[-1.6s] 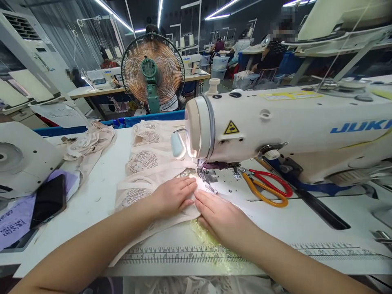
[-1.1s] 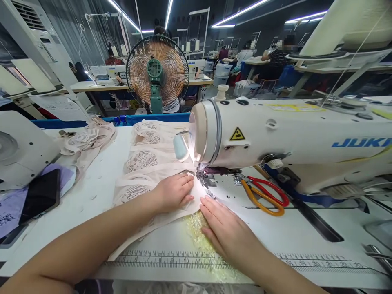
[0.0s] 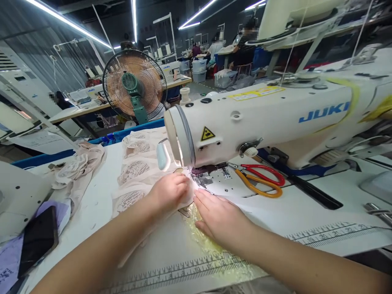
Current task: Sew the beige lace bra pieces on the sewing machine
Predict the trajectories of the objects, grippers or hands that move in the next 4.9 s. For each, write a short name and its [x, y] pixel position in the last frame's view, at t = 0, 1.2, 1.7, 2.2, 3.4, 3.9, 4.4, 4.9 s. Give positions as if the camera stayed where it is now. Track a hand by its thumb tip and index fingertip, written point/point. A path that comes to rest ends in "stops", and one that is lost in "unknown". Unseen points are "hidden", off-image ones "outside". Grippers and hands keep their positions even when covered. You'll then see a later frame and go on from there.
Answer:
beige lace bra piece: [142, 186] [146, 189] [141, 184] [141, 155] stops
beige lace bra piece: hidden outside outside outside outside [158, 202] [154, 202] [151, 200]
left hand: [189, 192]/[189, 190] [154, 223]/[150, 221] [150, 232]/[151, 210] outside outside/[176, 239] [119, 197]/[121, 177] [185, 199]/[192, 197] [200, 200]/[194, 189]
right hand: [194, 220]/[193, 198] [238, 259]/[232, 272] unknown

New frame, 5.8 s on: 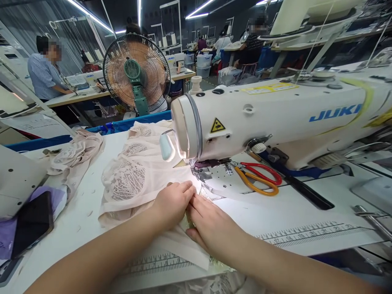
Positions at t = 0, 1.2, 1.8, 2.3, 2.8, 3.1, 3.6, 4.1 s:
beige lace bra piece: [146, 194] [147, 195] [148, 196] [144, 209] [147, 212] [152, 206] [147, 203] [150, 200]
left hand: [189, 198]/[194, 190] [178, 189]/[191, 188] [173, 179]/[184, 176] [115, 212]/[128, 197] [132, 178]/[131, 180] [182, 170]/[179, 171] [186, 197]/[194, 187] [188, 195]/[191, 184]
right hand: [189, 228]/[182, 204] [224, 228]/[217, 219] [190, 286]/[184, 257] [205, 268]/[208, 285] [208, 198]/[208, 205] [195, 202]/[193, 200] [186, 207]/[180, 197] [206, 224]/[197, 210]

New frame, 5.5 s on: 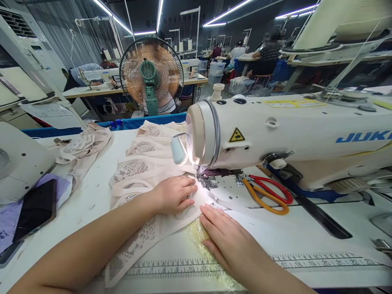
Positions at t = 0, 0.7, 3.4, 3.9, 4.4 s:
beige lace bra piece: [151, 199] [148, 194] [148, 158] stops
beige lace bra piece: hidden hidden outside [150, 229] [150, 214]
left hand: [194, 203]/[197, 189] [192, 193]/[195, 183] outside/[131, 239] [101, 193]/[118, 188] [132, 189]/[136, 181]
right hand: [207, 236]/[199, 219] [203, 226]/[196, 209] unknown

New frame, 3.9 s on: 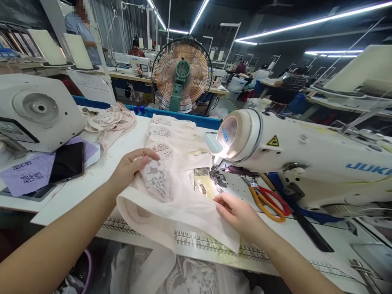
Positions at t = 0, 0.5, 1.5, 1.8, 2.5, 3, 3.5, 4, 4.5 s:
beige lace bra piece: [171, 200] [166, 191] [161, 185] [161, 183] [164, 180] [163, 180] [161, 181] [163, 181] [159, 183]
left hand: [150, 157]/[157, 159] [159, 165]/[162, 160] [212, 191]/[208, 183] [209, 188]/[208, 180] [202, 194]/[209, 191] [202, 188]/[207, 185] [198, 188]/[206, 184] [198, 178]/[202, 175] [148, 178]/[160, 169]
right hand: [219, 206]/[216, 210] [217, 192]/[212, 198] [224, 219]/[215, 208] [220, 217]/[211, 207] [218, 217]/[205, 207] [220, 219]/[208, 211] [219, 220]/[208, 211] [217, 221]/[207, 212] [192, 246]/[188, 240]

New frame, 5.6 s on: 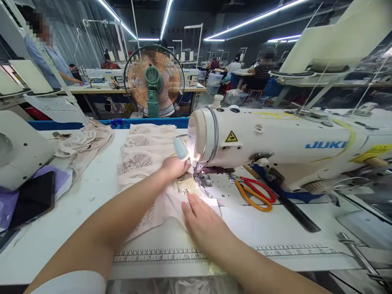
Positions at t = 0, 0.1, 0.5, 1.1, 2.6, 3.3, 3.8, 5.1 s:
beige lace bra piece: [153, 192] [153, 193] [151, 187] [149, 185] [152, 179] stops
right hand: [188, 216]/[184, 205] [184, 216]/[179, 203] [192, 215]/[185, 217] [199, 208]/[191, 201] [205, 218]/[197, 206] stops

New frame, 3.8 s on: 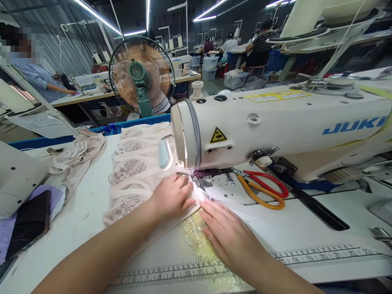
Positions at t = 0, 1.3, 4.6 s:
beige lace bra piece: [140, 190] [139, 190] [146, 156]
left hand: [195, 200]/[191, 186] [193, 195]/[189, 182] outside/[151, 287]

